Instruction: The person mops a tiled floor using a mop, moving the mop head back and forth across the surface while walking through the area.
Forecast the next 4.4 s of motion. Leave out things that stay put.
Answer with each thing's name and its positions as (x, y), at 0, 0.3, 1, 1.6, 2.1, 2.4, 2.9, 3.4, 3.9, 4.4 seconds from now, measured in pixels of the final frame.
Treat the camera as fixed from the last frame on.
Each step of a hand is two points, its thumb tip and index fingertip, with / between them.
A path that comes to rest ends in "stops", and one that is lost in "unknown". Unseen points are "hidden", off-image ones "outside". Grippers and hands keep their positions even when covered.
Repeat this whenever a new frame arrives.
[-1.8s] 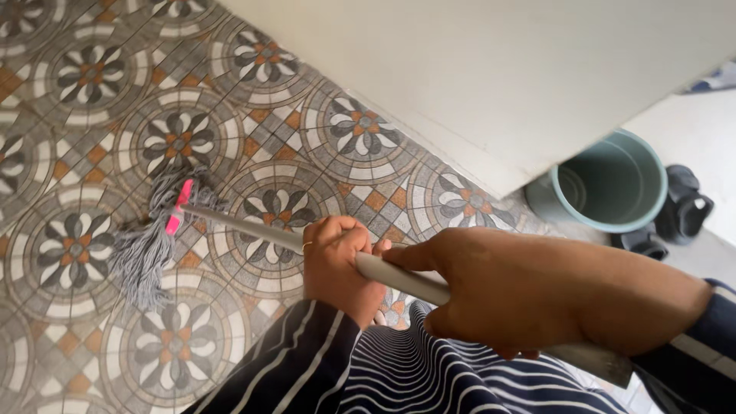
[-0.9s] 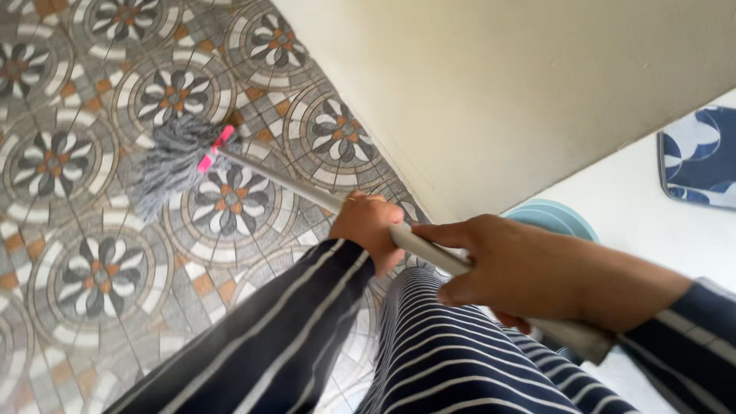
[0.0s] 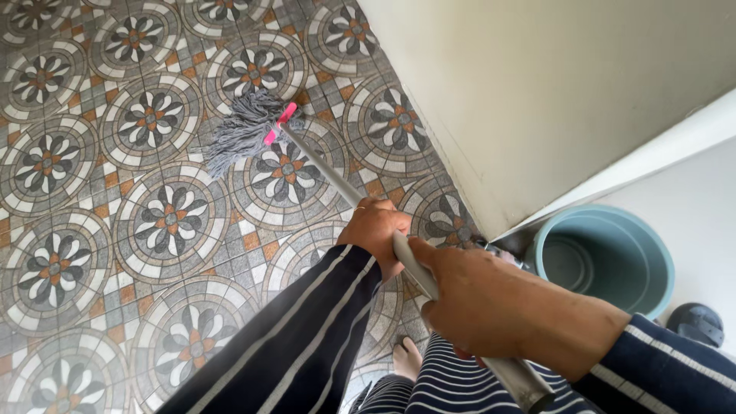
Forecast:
string mop with gray handle and pink clamp: (328, 173) (328, 178) (330, 172) (323, 182) (293, 167) (272, 174) (286, 185) (278, 352) (298, 205) (356, 163)
left hand: (400, 245)/(394, 243) (404, 247)/(394, 244) (404, 253)/(395, 245) (406, 253)/(396, 246) (383, 242)/(383, 236) (378, 259)/(380, 254) (385, 264)/(382, 259) (382, 326)/(374, 327) (389, 267)/(383, 265) (406, 267)/(419, 255)
right hand: (431, 311)/(415, 247) (426, 310)/(414, 254) (435, 310)/(430, 240) (446, 312)/(426, 241) (415, 303)/(387, 234) (396, 314)/(382, 245) (456, 311)/(402, 240) (497, 363)/(421, 335) (436, 347)/(410, 265) (402, 357)/(420, 283)

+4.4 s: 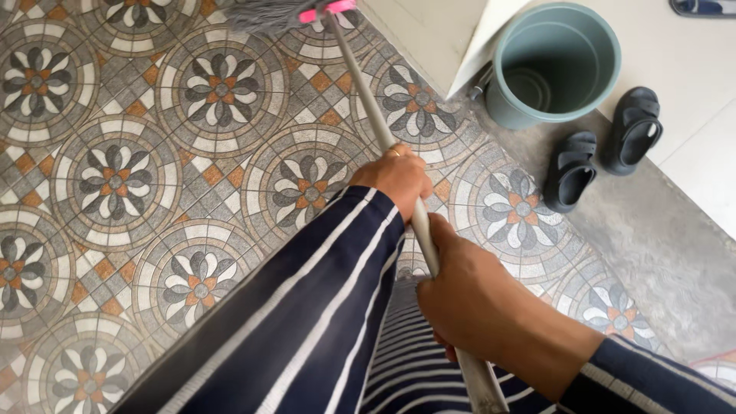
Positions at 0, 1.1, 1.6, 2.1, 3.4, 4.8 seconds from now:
string mop with gray handle and pink clamp: (366, 98) (367, 354) (284, 258) (345, 136) (316, 374) (344, 165)
left hand: (415, 205)/(428, 194) (412, 305)/(406, 311) (380, 255)/(382, 255) (424, 219)/(431, 205) (376, 327)/(367, 323) (416, 234)/(416, 231)
right hand: (428, 285)/(436, 218) (567, 319)/(525, 305) (492, 331)/(427, 267) (448, 310)/(451, 252) (495, 314)/(481, 313) (424, 296)/(411, 228)

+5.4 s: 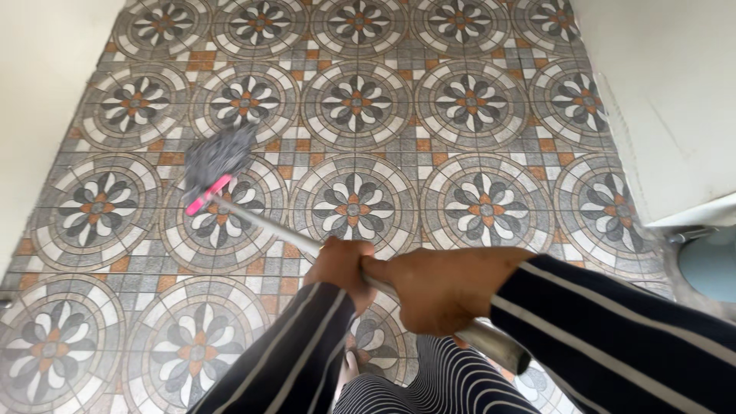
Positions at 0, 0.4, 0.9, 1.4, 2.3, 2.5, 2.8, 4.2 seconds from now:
string mop with gray handle and pink clamp: (278, 231) (265, 218) (333, 158) (341, 151) (282, 194) (321, 172) (363, 160) (286, 195)
left hand: (374, 276)/(373, 266) (359, 284)/(345, 270) (406, 257)/(396, 242) (394, 257)/(390, 238) (375, 258)/(368, 250) (409, 251)/(404, 241) (427, 256)/(432, 247) (387, 254)/(378, 250)
right hand: (415, 312)/(369, 266) (400, 318)/(372, 284) (383, 299)/(393, 259) (413, 295)/(401, 253) (420, 305)/(394, 249) (436, 311)/(433, 251) (430, 323)/(446, 271) (435, 295)/(412, 245)

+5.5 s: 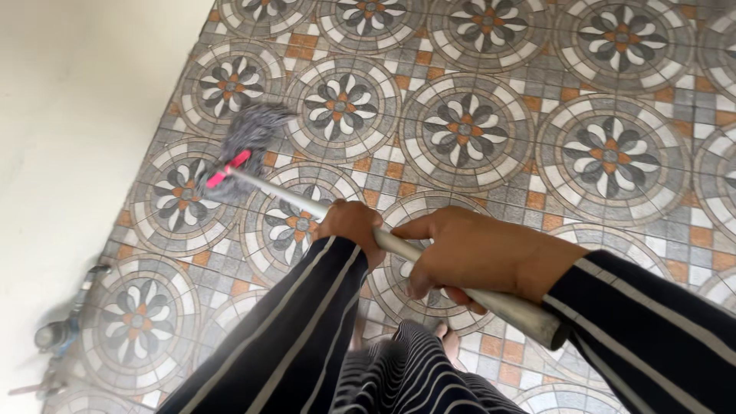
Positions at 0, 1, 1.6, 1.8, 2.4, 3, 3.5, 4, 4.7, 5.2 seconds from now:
string mop with gray handle and pink clamp: (287, 195) (376, 136) (340, 140) (289, 167) (267, 173) (383, 139) (351, 150) (249, 321) (267, 143) (381, 112)
left hand: (384, 245)/(380, 231) (403, 237)/(406, 228) (391, 243)/(395, 225) (373, 255)/(372, 234) (369, 243)/(356, 244) (406, 239)/(404, 234) (396, 250)/(392, 240) (365, 350)/(364, 335) (378, 230)/(379, 217) (401, 230)/(411, 217)
right hand: (417, 295)/(398, 246) (358, 279)/(394, 249) (391, 296)/(397, 256) (394, 315)/(380, 260) (373, 304)/(378, 243) (374, 294)/(408, 269) (388, 331)/(404, 282) (422, 399)/(386, 353) (395, 255)/(418, 243) (355, 272)/(388, 259)

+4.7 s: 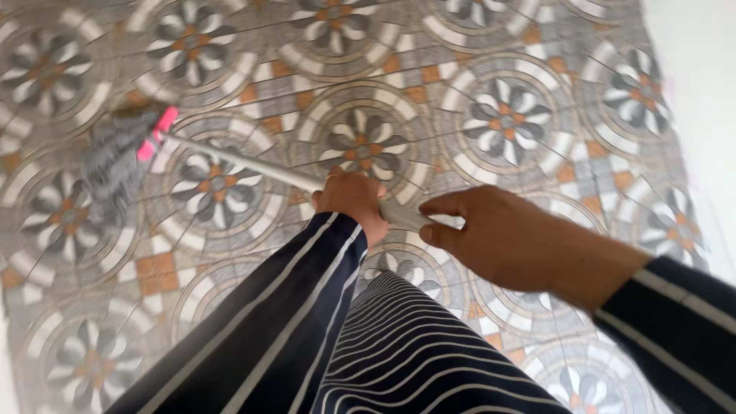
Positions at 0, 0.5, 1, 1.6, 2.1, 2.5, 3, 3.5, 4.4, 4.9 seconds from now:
string mop with gray handle and pink clamp: (259, 167) (356, 106) (332, 147) (252, 239) (302, 157) (340, 115) (377, 105) (327, 141) (283, 164) (377, 104)
left hand: (384, 217)/(380, 205) (402, 210)/(407, 196) (387, 237)/(380, 230) (365, 268)/(352, 252) (392, 222)/(370, 219) (418, 205)/(401, 200) (400, 199)/(408, 195) (389, 223)/(384, 220) (384, 217)/(375, 216) (428, 195)/(427, 186)
right hand: (423, 231)/(432, 214) (392, 257)/(410, 238) (394, 289)/(406, 276) (394, 321)/(376, 273) (393, 280)/(397, 229) (382, 255)/(407, 214) (386, 262)/(394, 230) (420, 293)/(411, 251) (416, 278)/(403, 220) (401, 257)/(431, 217)

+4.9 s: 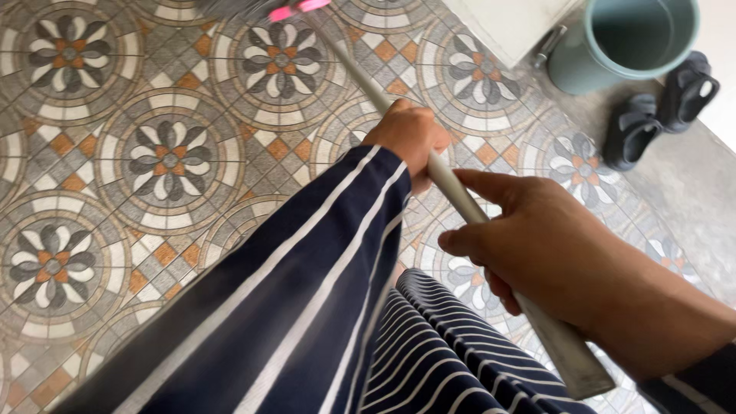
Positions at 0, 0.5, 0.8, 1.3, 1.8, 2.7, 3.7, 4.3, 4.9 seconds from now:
string mop with gray handle and pink clamp: (360, 77) (376, 74) (361, 82) (289, 251) (248, 196) (382, 87) (305, 289) (303, 137) (421, 87)
left hand: (428, 168)/(426, 158) (429, 173)/(420, 166) (427, 175)/(418, 177) (390, 246)/(381, 252) (372, 234)/(366, 231) (422, 188)/(430, 193) (402, 270)/(392, 278) (428, 196)/(422, 198) (446, 192)/(449, 199)
right hand: (443, 242)/(453, 191) (447, 241)/(431, 203) (509, 255)/(476, 207) (529, 278)/(447, 247) (473, 293)/(421, 231) (426, 292)/(428, 243) (540, 313)/(468, 277) (493, 282)/(476, 209) (450, 305)/(475, 275)

